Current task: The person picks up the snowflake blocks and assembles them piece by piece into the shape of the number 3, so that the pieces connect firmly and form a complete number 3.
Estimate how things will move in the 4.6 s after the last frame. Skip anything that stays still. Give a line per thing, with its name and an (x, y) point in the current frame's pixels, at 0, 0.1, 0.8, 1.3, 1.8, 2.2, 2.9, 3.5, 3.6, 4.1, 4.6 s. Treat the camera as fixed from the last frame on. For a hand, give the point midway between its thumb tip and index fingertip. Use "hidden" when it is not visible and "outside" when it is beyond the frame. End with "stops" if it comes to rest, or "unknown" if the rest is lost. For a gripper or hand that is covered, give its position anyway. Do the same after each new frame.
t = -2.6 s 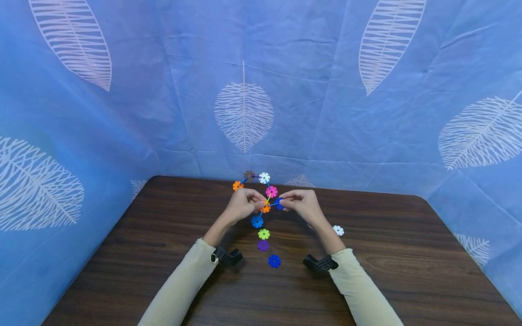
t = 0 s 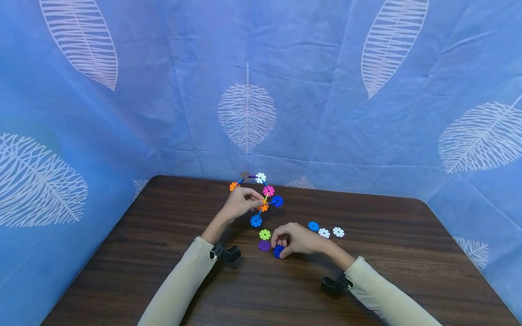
dark blue snowflake block: (279, 252) (279, 249) (285, 207) (289, 195) (290, 195) (288, 195) stops
right hand: (282, 253) (283, 249) (291, 207) (296, 195) (297, 195) (296, 195) stops

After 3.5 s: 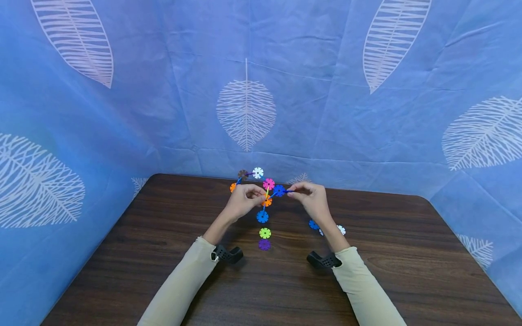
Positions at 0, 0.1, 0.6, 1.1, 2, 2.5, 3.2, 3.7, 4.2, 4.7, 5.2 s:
multicolored snowflake block assembly: (267, 200) (266, 200) (266, 200) (265, 200) (267, 199) (270, 204) (264, 218) (256, 227) (252, 222) (249, 212) (248, 208)
dark blue snowflake block: (288, 191) (288, 191) (288, 191) (287, 191) (288, 191) (288, 192) (277, 200) (266, 206) (263, 200) (253, 189) (248, 187)
left hand: (272, 197) (272, 197) (272, 197) (272, 196) (273, 196) (274, 201) (262, 200) (269, 203) (263, 200) (254, 191) (251, 187)
right hand: (294, 191) (293, 191) (293, 192) (293, 191) (293, 191) (294, 192) (285, 200) (274, 205) (275, 204) (276, 235) (269, 244)

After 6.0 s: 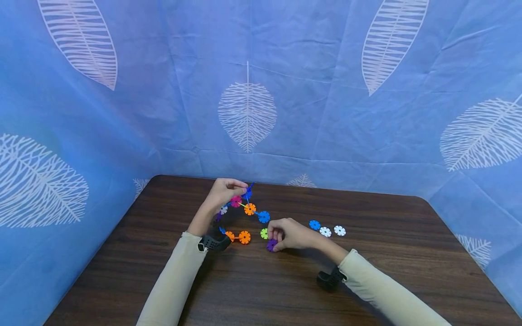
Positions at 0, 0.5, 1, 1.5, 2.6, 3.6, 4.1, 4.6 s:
multicolored snowflake block assembly: (250, 209) (254, 212) (257, 216) stops
dark blue snowflake block: (250, 187) (257, 191) (263, 194) (268, 197) (270, 199) stops
purple snowflake block: (272, 245) (276, 229) (281, 200) (281, 193) stops
left hand: (253, 188) (260, 192) (266, 195) (269, 198) stops
right hand: (277, 245) (281, 227) (289, 200) (288, 190) stops

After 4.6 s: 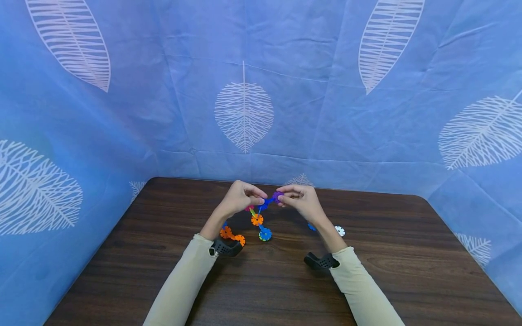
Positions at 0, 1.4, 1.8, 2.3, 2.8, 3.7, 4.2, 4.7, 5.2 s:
multicolored snowflake block assembly: (257, 219) (259, 221) (258, 220) (251, 215) (249, 212) (249, 210) (259, 214) (265, 219) (267, 219)
purple snowflake block: (277, 197) (275, 196) (273, 195) (261, 187) (256, 184) (254, 181) (261, 184) (268, 188) (270, 189)
lime green snowflake block: (263, 236) (263, 236) (263, 236) (263, 236) (263, 236) (272, 235) (281, 215) (282, 191) (282, 188)
left hand: (271, 199) (276, 196) (275, 195) (264, 190) (259, 187) (258, 185) (266, 187) (272, 190) (274, 191)
right hand: (284, 194) (283, 194) (282, 193) (280, 215) (273, 233) (280, 235) (287, 213) (289, 189) (290, 188)

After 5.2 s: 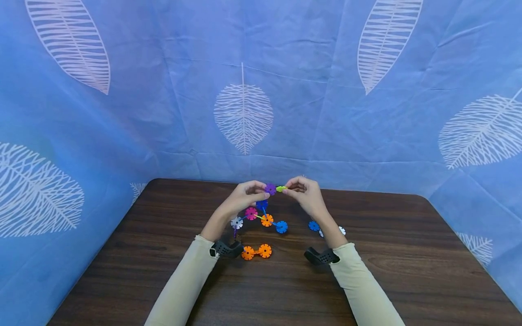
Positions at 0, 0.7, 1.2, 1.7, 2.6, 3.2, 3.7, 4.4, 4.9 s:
multicolored snowflake block assembly: (267, 220) (263, 225) (262, 227) (259, 226) (260, 224) (258, 223) stops
purple snowflake block: (270, 189) (265, 195) (266, 196) (265, 195) (265, 194) (261, 191) stops
lime green snowflake block: (281, 188) (276, 192) (275, 195) (274, 194) (274, 194) (270, 191) stops
right hand: (290, 189) (284, 192) (282, 194) (281, 195) (281, 194) (299, 202) (326, 221) (339, 232) (339, 232)

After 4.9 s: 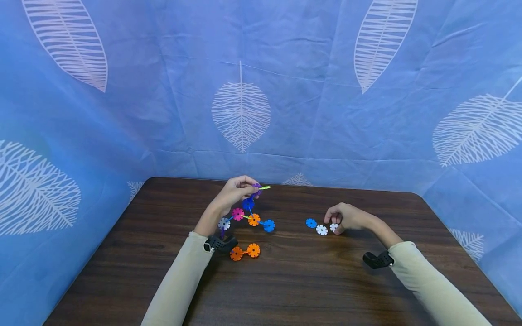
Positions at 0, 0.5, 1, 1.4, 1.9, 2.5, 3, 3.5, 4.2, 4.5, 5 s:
white snowflake block: (334, 227) (336, 227) (333, 220) (309, 204) (291, 188) (285, 186) (284, 186) (282, 186) stops
right hand: (336, 229) (337, 228) (332, 221) (311, 202) (295, 184) (292, 183) (290, 183) (290, 182) (288, 185) stops

